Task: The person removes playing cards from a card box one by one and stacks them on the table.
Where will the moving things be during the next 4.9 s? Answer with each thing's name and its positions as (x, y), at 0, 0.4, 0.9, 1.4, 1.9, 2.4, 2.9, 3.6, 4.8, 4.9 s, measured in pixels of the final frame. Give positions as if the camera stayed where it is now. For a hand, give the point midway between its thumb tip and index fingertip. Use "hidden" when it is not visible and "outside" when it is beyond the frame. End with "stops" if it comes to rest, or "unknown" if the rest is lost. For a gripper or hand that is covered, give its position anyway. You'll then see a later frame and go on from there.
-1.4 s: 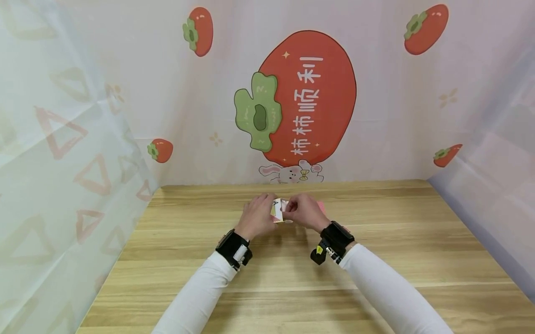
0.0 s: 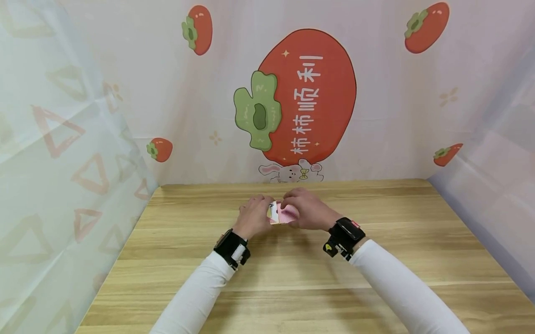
pink playing card: (287, 213) (283, 215) (281, 216) (290, 210) (304, 196) (304, 204) (303, 206) (310, 205) stops
right hand: (281, 219) (278, 222) (284, 223) (294, 218) (303, 205) (306, 211) (307, 215) stops

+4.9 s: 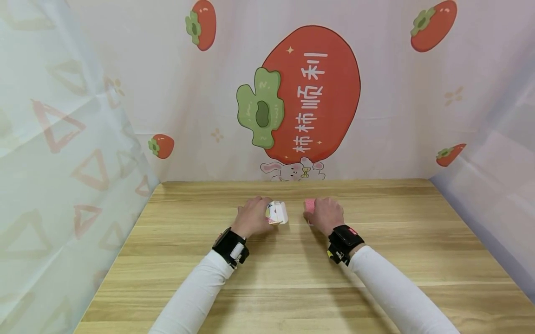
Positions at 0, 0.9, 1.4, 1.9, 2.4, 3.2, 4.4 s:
pink playing card: hidden hidden hidden (286, 209) (289, 209) (289, 214) (300, 208)
right hand: (308, 216) (279, 212) (281, 216) (283, 217) (293, 215) (281, 220) (299, 217)

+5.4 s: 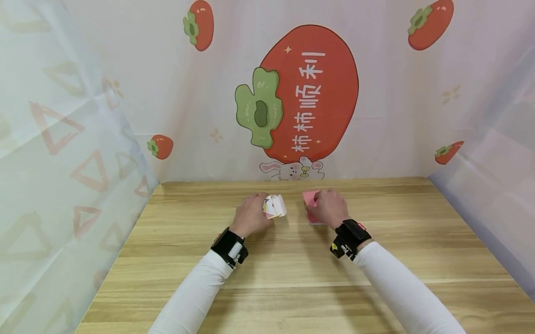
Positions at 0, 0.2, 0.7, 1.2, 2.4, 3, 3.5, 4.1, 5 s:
right hand: (307, 206) (308, 209) (309, 213) (308, 215) (308, 212) (281, 199) (279, 205) (281, 210) (294, 204)

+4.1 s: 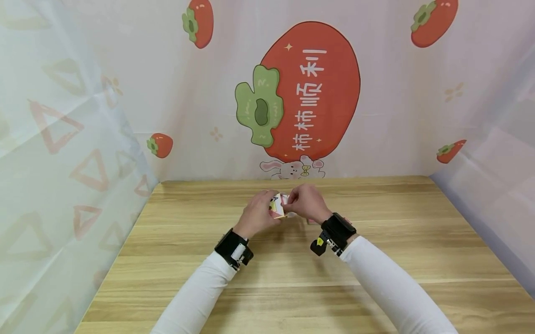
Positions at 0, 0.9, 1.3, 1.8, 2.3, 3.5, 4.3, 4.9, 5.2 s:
pink playing card: (285, 201) (286, 206) (285, 208) (281, 211) (291, 207) (313, 203) (307, 205) (312, 204) (312, 204)
left hand: (277, 209) (270, 210) (270, 212) (271, 213) (266, 213) stops
right hand: (282, 209) (295, 204) (283, 212) (282, 218) (294, 212) (309, 208) (309, 213) stops

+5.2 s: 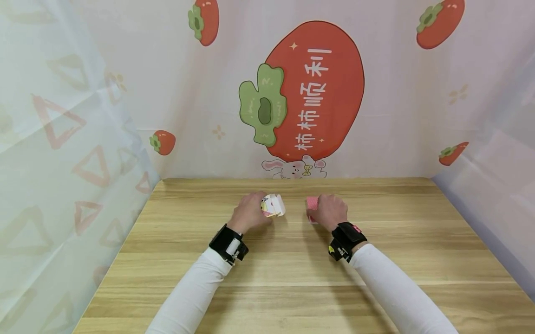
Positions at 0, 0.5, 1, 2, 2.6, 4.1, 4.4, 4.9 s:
left hand: (265, 210) (266, 211) (266, 211) (275, 211) (277, 214) (275, 216) stops
right hand: (310, 214) (310, 213) (310, 212) (280, 210) (283, 213) (284, 219) (284, 220) (293, 218)

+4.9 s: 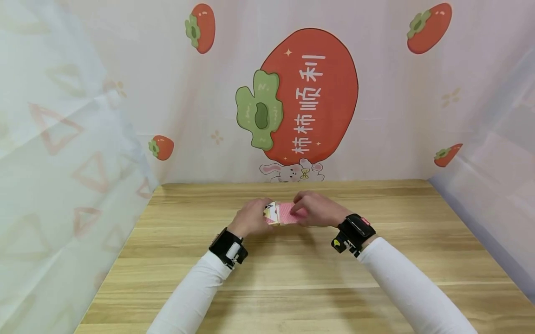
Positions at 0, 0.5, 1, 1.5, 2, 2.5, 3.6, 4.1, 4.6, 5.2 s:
pink playing card: (290, 213) (302, 198) (313, 198) (312, 205) (311, 206) (311, 206) (311, 206) (311, 206) (311, 206) hidden
right hand: (290, 220) (300, 207) (307, 204) (310, 214) (309, 216) (308, 217) (308, 217) (304, 209) (276, 209) (282, 212)

